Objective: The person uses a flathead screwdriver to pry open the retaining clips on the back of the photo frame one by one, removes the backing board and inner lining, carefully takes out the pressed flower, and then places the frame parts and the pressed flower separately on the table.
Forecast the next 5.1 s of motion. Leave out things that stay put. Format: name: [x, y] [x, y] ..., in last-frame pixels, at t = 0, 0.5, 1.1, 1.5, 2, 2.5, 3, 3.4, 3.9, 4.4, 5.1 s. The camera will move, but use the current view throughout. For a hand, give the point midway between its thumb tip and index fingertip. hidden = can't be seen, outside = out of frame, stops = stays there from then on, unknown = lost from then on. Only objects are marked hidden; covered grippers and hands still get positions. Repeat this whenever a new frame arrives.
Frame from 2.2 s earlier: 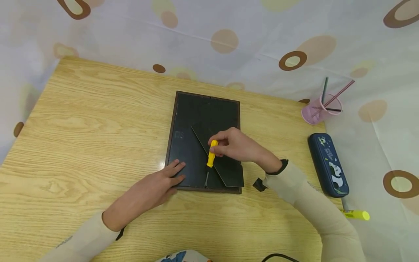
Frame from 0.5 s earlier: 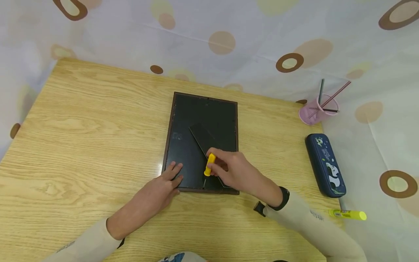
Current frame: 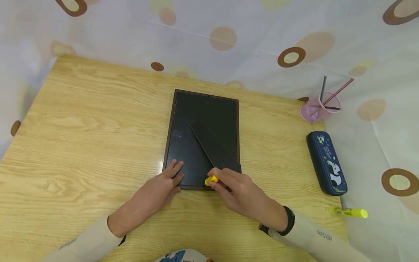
yellow-handled flathead screwdriver: [209, 181] [213, 169] [211, 164] [213, 164] [213, 164] [212, 166] [213, 169] [212, 179] [212, 188] [211, 186] [232, 125]
right hand: [213, 179] [218, 162] [216, 155] [218, 154] [218, 155] [217, 159] [218, 165] [218, 178] [218, 191] [216, 188] [237, 124]

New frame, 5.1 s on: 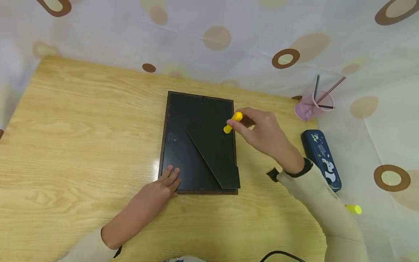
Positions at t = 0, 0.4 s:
yellow-handled flathead screwdriver: [229, 127] [227, 112]
right hand: [234, 126] [231, 110]

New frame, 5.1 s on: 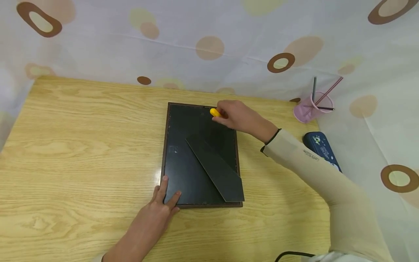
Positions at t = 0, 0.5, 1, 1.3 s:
yellow-handled flathead screwdriver: [219, 116] [230, 116] [237, 115] [241, 114]
right hand: [222, 120] [233, 117] [241, 114] [245, 112]

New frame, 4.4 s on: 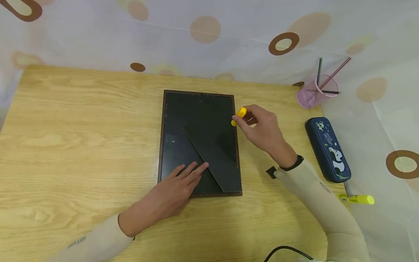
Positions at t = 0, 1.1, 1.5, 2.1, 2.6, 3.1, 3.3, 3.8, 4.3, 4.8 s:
yellow-handled flathead screwdriver: [236, 120] [227, 148] [225, 149] [222, 147] [214, 150] [205, 156] [205, 157] [221, 147] [229, 145] [238, 148]
left hand: [202, 183] [210, 185] stops
right hand: [240, 119] [229, 149] [228, 151] [224, 150] [217, 152] [210, 157] [211, 158] [224, 150] [233, 148] [241, 152]

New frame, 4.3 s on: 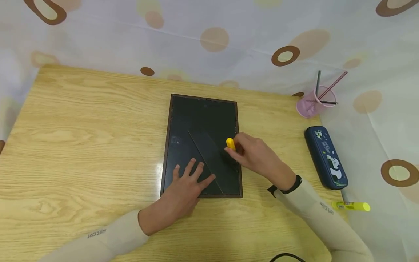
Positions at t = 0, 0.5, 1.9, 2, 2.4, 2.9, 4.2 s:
yellow-handled flathead screwdriver: [232, 148] [240, 151] [245, 153] [242, 152] [240, 149] [269, 118] [286, 116]
right hand: [236, 151] [244, 154] [249, 155] [245, 153] [244, 149] [274, 117] [288, 106]

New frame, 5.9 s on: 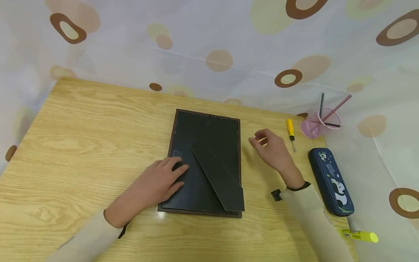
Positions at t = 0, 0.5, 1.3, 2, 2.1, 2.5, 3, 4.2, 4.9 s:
black backing board with stand: [205, 159] [205, 160] [205, 160] [204, 158] [205, 158] [203, 158] [201, 154] [191, 141] [149, 128]
left hand: [192, 174] [180, 168] [180, 163] [179, 157] [180, 156] [182, 157] [179, 155] [169, 165] [127, 154]
right hand: [255, 137] [227, 166] [229, 168] [230, 169] [230, 169] [228, 168] [225, 166] [240, 155] [238, 161]

